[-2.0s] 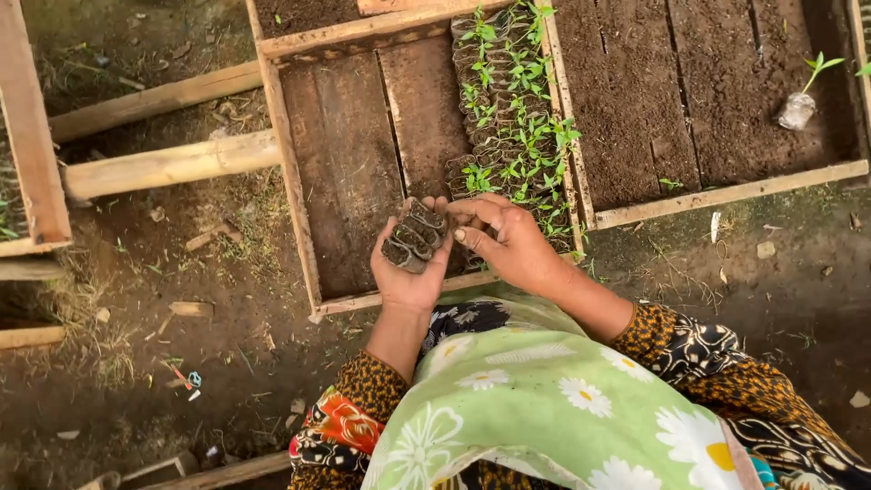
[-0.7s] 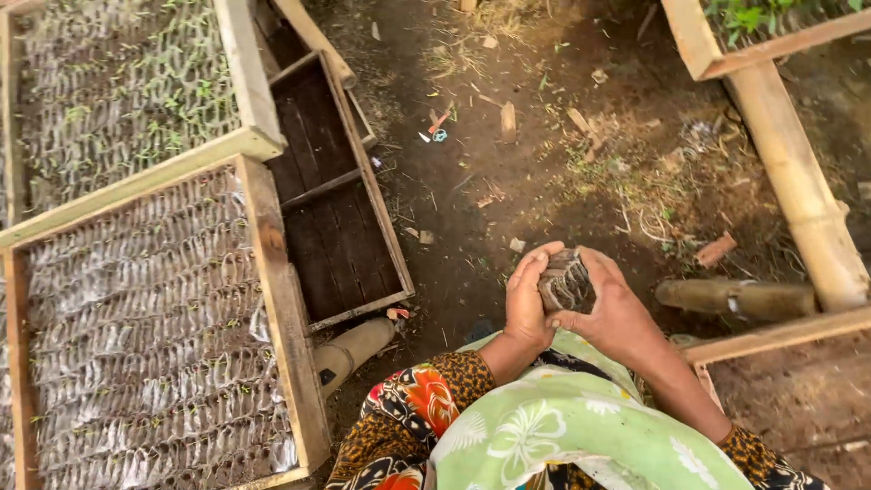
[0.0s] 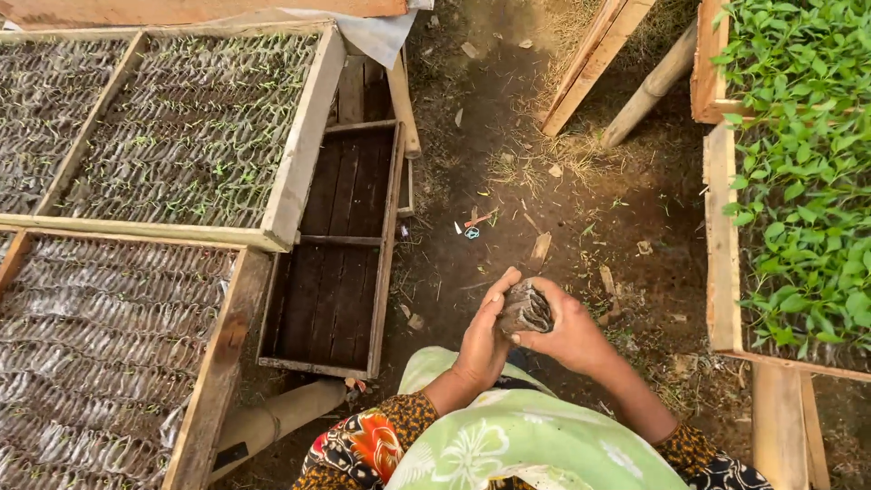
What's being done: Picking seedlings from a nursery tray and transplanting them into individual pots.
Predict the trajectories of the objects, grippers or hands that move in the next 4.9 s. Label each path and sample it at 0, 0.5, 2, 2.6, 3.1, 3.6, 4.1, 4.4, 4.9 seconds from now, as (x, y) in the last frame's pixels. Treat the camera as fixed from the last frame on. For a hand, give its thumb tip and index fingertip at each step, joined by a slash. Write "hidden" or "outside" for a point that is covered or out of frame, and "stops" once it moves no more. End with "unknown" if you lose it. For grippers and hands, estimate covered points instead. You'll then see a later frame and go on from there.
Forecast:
bunch of small soil-filled bags: (525, 310) (501, 194) outside outside hidden hidden hidden hidden hidden
thin metal blade tool: hidden hidden hidden hidden (526, 149) (533, 325) outside outside hidden
left hand: (500, 294)/(515, 272) (410, 186)/(427, 174) (308, 16)/(312, 14) (309, 14)/(319, 15) (444, 92)/(437, 94) (553, 306)/(547, 297) outside outside outside
right hand: (507, 340)/(530, 279) (507, 232)/(503, 183) outside outside (495, 158)/(493, 162) (566, 398)/(568, 391) outside outside outside

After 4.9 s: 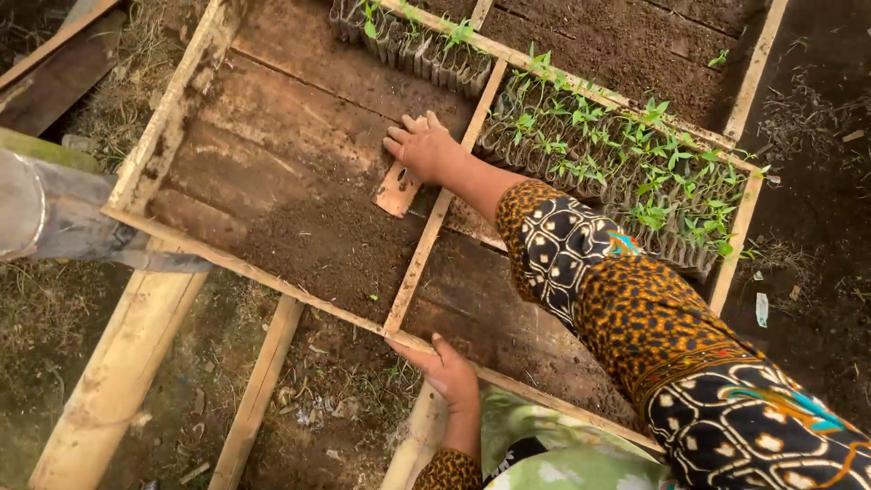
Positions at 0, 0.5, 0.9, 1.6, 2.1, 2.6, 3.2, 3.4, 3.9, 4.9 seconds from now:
two-compartment wooden tray with small seedlings: (446, 197) (425, 198) (440, 201) (414, 203) (407, 212) (457, 192) stops
flat wooden scraper with a slot: (404, 178) (536, 191) outside outside (792, 80) (713, 64) stops
left hand: (435, 340)/(388, 343) (434, 339)/(384, 351) (547, 400)/(505, 411) (532, 409)/(498, 408) (542, 413)/(505, 420) (726, 166)/(704, 149) (542, 133)/(540, 124) (552, 114)/(540, 106) (540, 118)/(536, 107) (554, 100)/(556, 89)
right hand: (413, 162)/(380, 140) (568, 163)/(565, 196) outside outside (790, 98)/(793, 55) (725, 68)/(698, 48) outside (719, 8)/(705, 5) (713, 5)/(700, 2) outside

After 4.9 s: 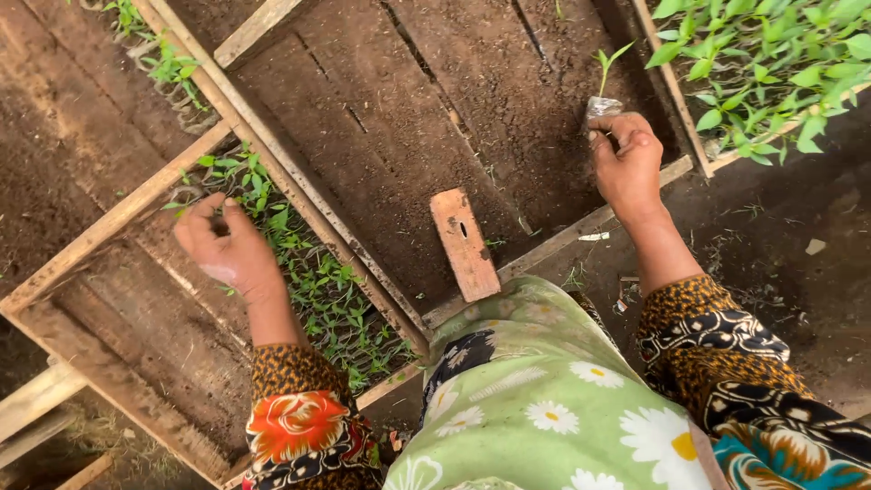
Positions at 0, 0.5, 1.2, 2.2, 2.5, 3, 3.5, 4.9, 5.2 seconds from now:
flat wooden scraper with a slot: (464, 245) (464, 245) (466, 239) (595, 58) (445, 153) (481, 41) outside outside (407, 76)
seedling in a small plastic bag: (603, 116) (586, 127) (365, 344) (364, 356) (386, 331) (383, 326) (381, 325) (391, 337) (389, 344)
small open soil-filled bag: (219, 223) (402, 266) (364, 352) (358, 366) (376, 339) (375, 333) (374, 336) (385, 348) (383, 356)
left hand: (228, 204)/(223, 199) (417, 249)/(416, 241) (345, 331)/(359, 341) (351, 340)/(352, 339) (371, 310)/(373, 313) (367, 304)/(369, 302) (362, 307)/(365, 307) (374, 316)/(377, 315) (373, 325)/(376, 326)
right hand: (594, 134)/(590, 126) (588, 137)/(595, 133) (476, 264)/(508, 241) (607, 125)/(607, 98) (481, 194)/(479, 188) (523, 94)/(509, 88) (529, 2)/outside (499, 55)/(490, 54) (457, 111)/(446, 114)

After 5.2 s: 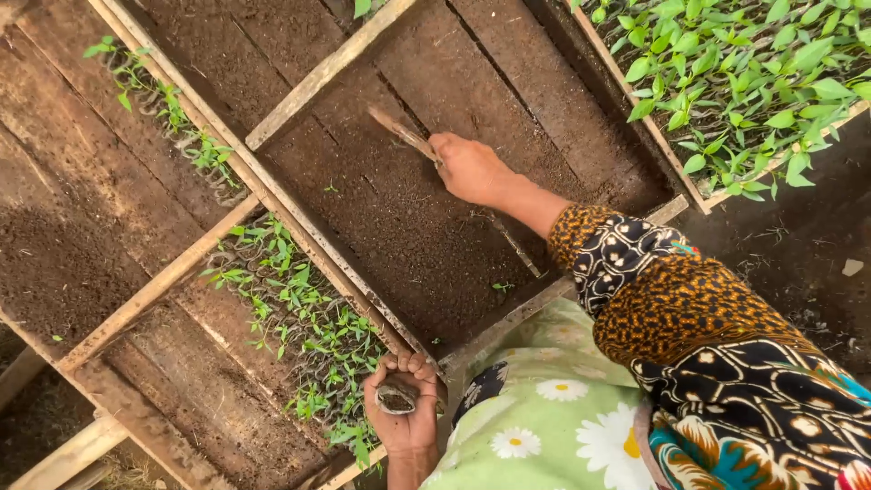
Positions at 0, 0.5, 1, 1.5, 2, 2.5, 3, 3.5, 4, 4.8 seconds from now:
flat wooden scraper with a slot: (408, 136) (345, 126) (362, 171) (578, 124) (546, 169) (520, 206) (366, 172) (302, 138) (376, 223) (434, 230)
seedling in a small plastic bag: (400, 388) (398, 401) (400, 416) (393, 416) (400, 439) (385, 461) (377, 470) (452, 439) (448, 414) (490, 450)
small open soil-filled bag: (395, 400) (395, 414) (396, 427) (386, 425) (394, 450) (382, 472) (378, 479) (456, 449) (453, 422) (494, 462)
left hand: (384, 369)/(387, 370) (383, 385)/(386, 384) (384, 397)/(387, 394) (379, 395)/(380, 395) (386, 417)/(389, 417) (370, 442)/(377, 445) (358, 451)/(362, 452) (431, 428)/(435, 425) (427, 402)/(433, 404) (467, 449)/(474, 441)
right hand: (455, 163)/(445, 168) (357, 171)/(347, 159) (411, 202)/(389, 192) (616, 185)/(590, 161) (621, 139)/(602, 138) (556, 227)/(555, 217) (420, 175)/(400, 168) (355, 126)/(332, 126) (423, 193)/(402, 202) (462, 217)/(431, 207)

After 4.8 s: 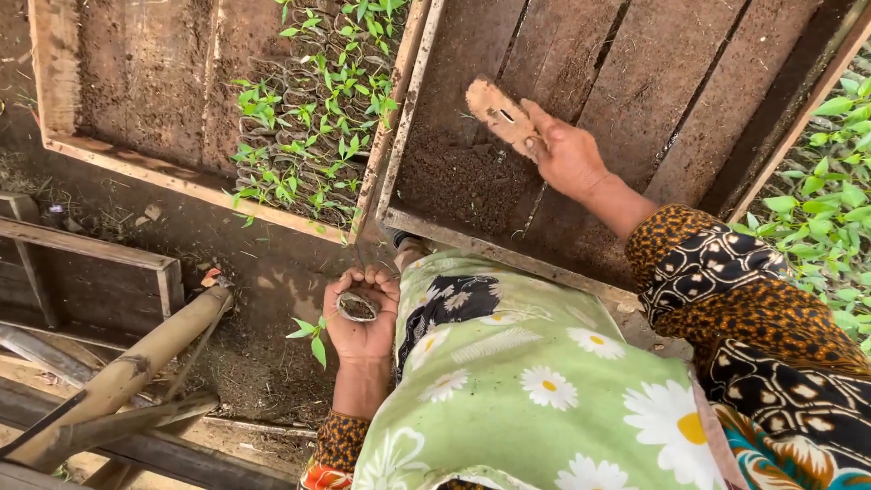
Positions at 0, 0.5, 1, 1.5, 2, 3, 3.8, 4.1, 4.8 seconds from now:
flat wooden scraper with a slot: (506, 120) (488, 142) (472, 173) (515, 193) (580, 134) (518, 21) (459, 141) (446, 191) (510, 183)
seedling in a small plastic bag: (362, 299) (337, 315) (330, 316) (318, 293) (283, 287) (218, 270) (295, 296) (302, 307) (280, 303)
small open soil-filled bag: (357, 309) (333, 325) (328, 325) (315, 303) (279, 295) (208, 278) (283, 304) (292, 316) (275, 311)
left hand: (347, 281)/(358, 282) (320, 296)/(332, 296) (314, 299)/(323, 298) (303, 272)/(307, 273) (266, 269)/(272, 269) (204, 251)/(206, 251) (280, 274)/(290, 276) (286, 285)/(297, 286) (268, 282)/(273, 282)
right hand: (536, 139)/(529, 102) (512, 166)/(511, 138) (493, 197)/(491, 177) (511, 198)/(499, 186) (577, 145)/(589, 105) (487, 89)/(503, 58) (487, 151)/(465, 120) (467, 195)/(439, 179) (509, 185)/(492, 148)

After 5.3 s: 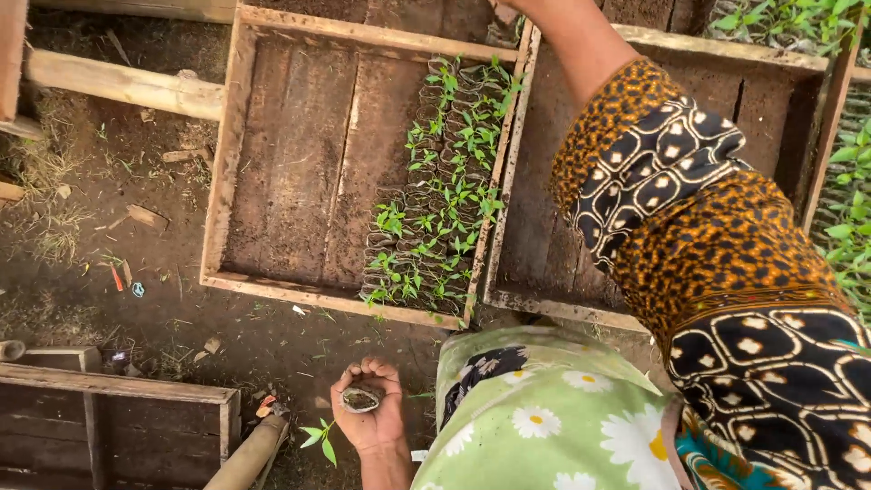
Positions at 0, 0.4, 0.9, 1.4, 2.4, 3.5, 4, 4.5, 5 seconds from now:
flat wooden scraper with a slot: (504, 11) (590, 145) (569, 288) (547, 257) (540, 286) (523, 319) (544, 299) (562, 282) (579, 266)
seedling in a small plastic bag: (365, 392) (371, 405) (424, 414) (439, 406) (436, 406) (383, 367) (426, 362) (452, 361) (487, 343)
small open soil-filled bag: (359, 400) (364, 413) (418, 423) (433, 416) (431, 415) (374, 374) (417, 368) (443, 366) (480, 348)
left hand: (349, 375)/(350, 374) (358, 388)/(359, 388) (408, 394)/(417, 395) (422, 388)/(431, 387) (422, 388)/(431, 388) (371, 349)/(377, 349) (418, 338)/(421, 337) (444, 336)/(446, 336) (480, 320)/(482, 320)
right hand: (527, 26)/(517, 13) (584, 192)/(579, 172) (600, 296)/(576, 271) (574, 264)/(553, 243) (565, 283)/(540, 270) (551, 323)/(549, 306) unknown

